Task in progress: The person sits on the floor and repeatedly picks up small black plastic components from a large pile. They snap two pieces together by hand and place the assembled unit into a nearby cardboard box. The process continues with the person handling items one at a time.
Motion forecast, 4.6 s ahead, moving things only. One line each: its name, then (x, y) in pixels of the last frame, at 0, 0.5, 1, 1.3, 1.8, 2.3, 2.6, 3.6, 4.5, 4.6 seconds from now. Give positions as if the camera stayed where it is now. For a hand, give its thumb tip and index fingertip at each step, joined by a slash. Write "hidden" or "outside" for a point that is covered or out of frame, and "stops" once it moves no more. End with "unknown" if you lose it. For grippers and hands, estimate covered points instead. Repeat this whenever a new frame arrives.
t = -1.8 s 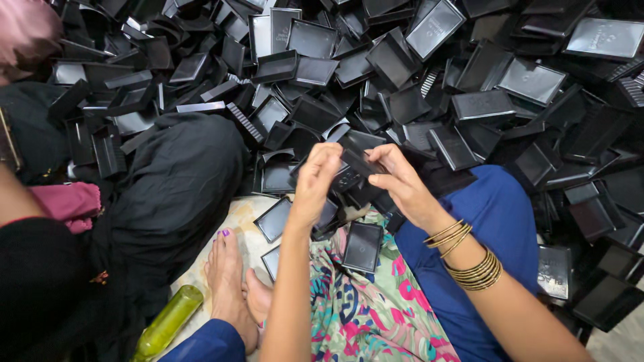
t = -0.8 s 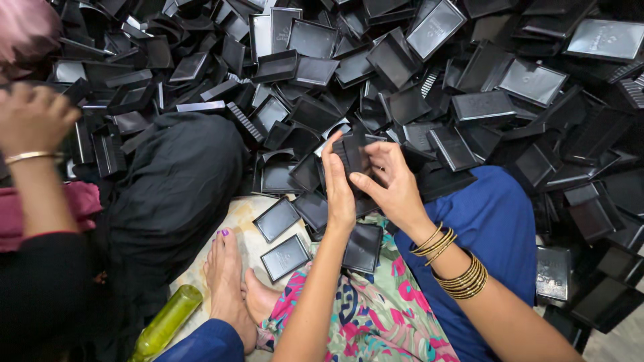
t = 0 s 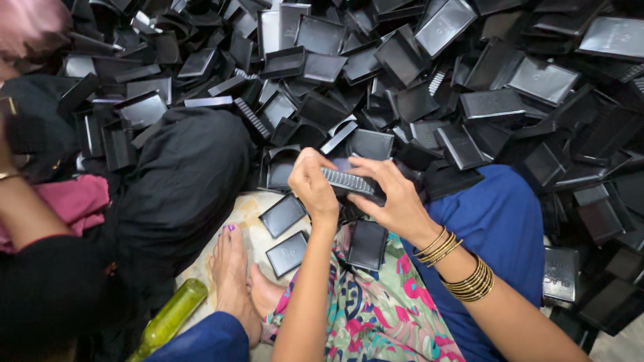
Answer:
black plastic case lid: hidden hidden hidden hidden hidden (427, 108) (423, 112) (367, 155) (337, 192) (335, 194)
black ribbed plastic case base: hidden hidden hidden hidden hidden hidden (375, 167) (354, 158) (335, 186) (333, 188)
left hand: (307, 151)/(327, 169) (291, 153)/(319, 167) (275, 139)/(277, 132) (273, 138)/(279, 135) (324, 146)/(331, 152) (389, 201)/(382, 194) (384, 173)/(378, 165) (339, 154)/(351, 135) (283, 158)/(314, 181) (276, 161)/(311, 184)
right hand: (354, 199)/(356, 159) (355, 202)/(361, 184) unknown

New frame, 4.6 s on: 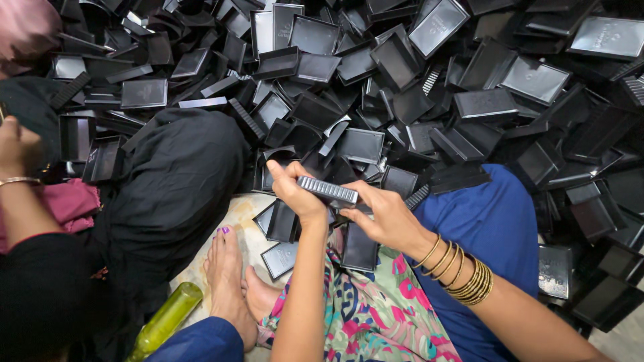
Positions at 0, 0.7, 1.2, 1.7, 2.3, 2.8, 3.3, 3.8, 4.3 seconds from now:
black plastic case lid: hidden hidden hidden (370, 145) (363, 148) (364, 140) (336, 155) (335, 156) (340, 172)
black ribbed plastic case base: hidden hidden hidden hidden (289, 183) (303, 170) (322, 165) (326, 162) (341, 164)
left hand: (269, 162)/(305, 185) (267, 142)/(275, 136) (248, 139)/(257, 137) (324, 225)/(320, 214) (252, 159)/(272, 167) (279, 161)/(279, 136) (291, 146)/(304, 125) (299, 149)/(309, 126) (284, 146)/(307, 141)
right hand: (345, 212)/(342, 187) outside (355, 184)/(345, 168) (388, 151)/(393, 134) (371, 174)/(376, 146) (379, 156)/(363, 133) (341, 178)/(353, 156) (335, 182)/(349, 148) (345, 184)/(350, 150)

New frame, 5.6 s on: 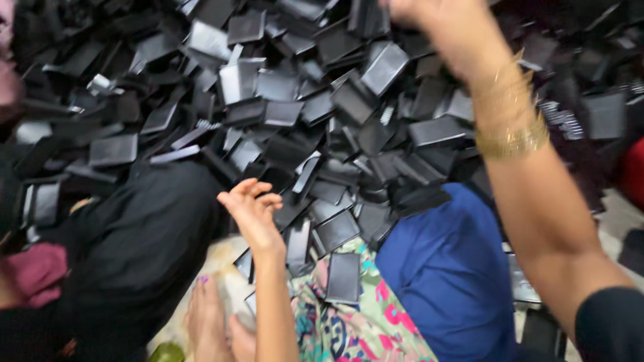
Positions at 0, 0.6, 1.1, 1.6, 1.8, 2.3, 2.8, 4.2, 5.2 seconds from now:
black plastic case lid: hidden (388, 169) (401, 175) (326, 192) (322, 199) (328, 199) (330, 208) hidden hidden
black ribbed plastic case base: hidden (334, 231) (342, 219) (313, 199) (312, 198) (320, 202) (331, 202) hidden hidden
left hand: (219, 199)/(253, 182) (311, 224)/(287, 219) (347, 238)/(344, 218) (293, 191)/(305, 181) (297, 195)/(306, 180) (306, 192)/(326, 183) (287, 191)/(307, 186) (249, 189)/(251, 182) (302, 184)/(323, 185)

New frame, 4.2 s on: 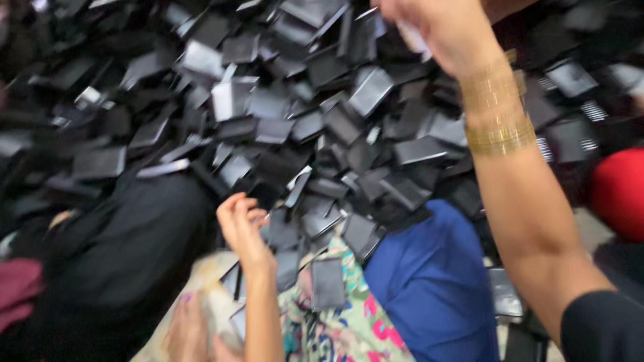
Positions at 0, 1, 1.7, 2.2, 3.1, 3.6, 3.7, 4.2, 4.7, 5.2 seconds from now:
black plastic case lid: hidden (319, 212) (314, 199) (302, 208) (287, 243) (328, 219) (358, 158) hidden hidden hidden
black ribbed plastic case base: hidden (307, 230) (292, 227) (295, 222) (286, 238) (328, 216) (358, 158) hidden hidden hidden
black plastic case lid: hidden hidden hidden hidden hidden hidden hidden hidden (320, 200) (328, 188)
left hand: (239, 203)/(241, 197) (293, 199)/(312, 200) (279, 200)/(286, 192) (269, 203)/(293, 192) (238, 215)/(266, 229) (241, 205)/(267, 197) (226, 207)/(250, 197) (233, 200)/(241, 201) (253, 209)/(254, 211) (286, 232)/(280, 237)
right hand: (404, 2)/outside (329, 191)/(324, 179) (341, 198)/(341, 191) (309, 227)/(314, 200) (298, 258)/(292, 230) (337, 216)/(339, 205) (370, 165)/(373, 160) (364, 96)/(358, 91) (328, 215)/(332, 197) (332, 207)/(341, 205)

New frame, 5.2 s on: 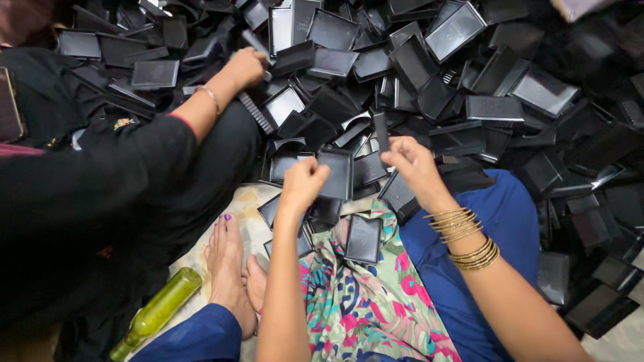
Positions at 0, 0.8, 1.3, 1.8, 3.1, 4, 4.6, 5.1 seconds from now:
black plastic case lid: (381, 136) (349, 154) (353, 157) (361, 137) hidden hidden hidden hidden
black ribbed plastic case base: (334, 174) (342, 154) (348, 157) (357, 138) hidden hidden hidden hidden
cardboard box with white bottom: (584, 8) (584, 8) (584, 8) (584, 8) (584, 8) outside outside outside
left hand: (328, 174)/(320, 179) (327, 138)/(338, 123) (332, 136)/(335, 120) (344, 125)/(342, 124) (239, 213)/(232, 204) (229, 240)/(216, 220) (105, 351)/(62, 349) (253, 228)/(239, 201)
right hand: (382, 157)/(392, 156) (350, 178)/(357, 139) (348, 178)/(358, 135) (362, 163)/(359, 145) (542, 6)/outside outside outside (417, 45)/outside

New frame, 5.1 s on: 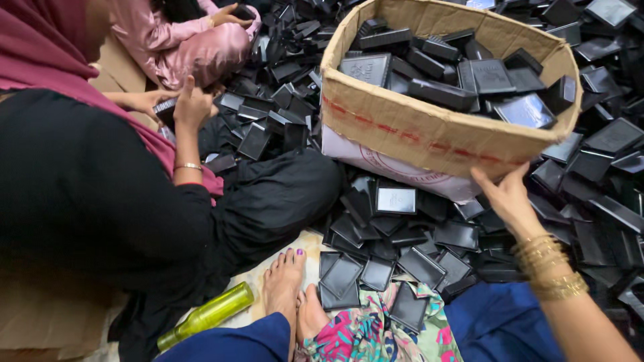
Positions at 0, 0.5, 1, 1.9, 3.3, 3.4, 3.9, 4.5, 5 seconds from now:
cardboard box with white bottom: (448, 101) (377, 91) (342, 117) stops
left hand: (301, 281)/(297, 254) (267, 330)/(277, 295) outside/(11, 302) unknown
right hand: (477, 174)/(522, 147) (377, 150)/(432, 126) (380, 172)/(387, 173) (427, 272)/(424, 261) (435, 268)/(433, 261) (430, 269)/(429, 262) (403, 267)/(403, 262) (414, 242)/(416, 230) (417, 203)/(430, 185)

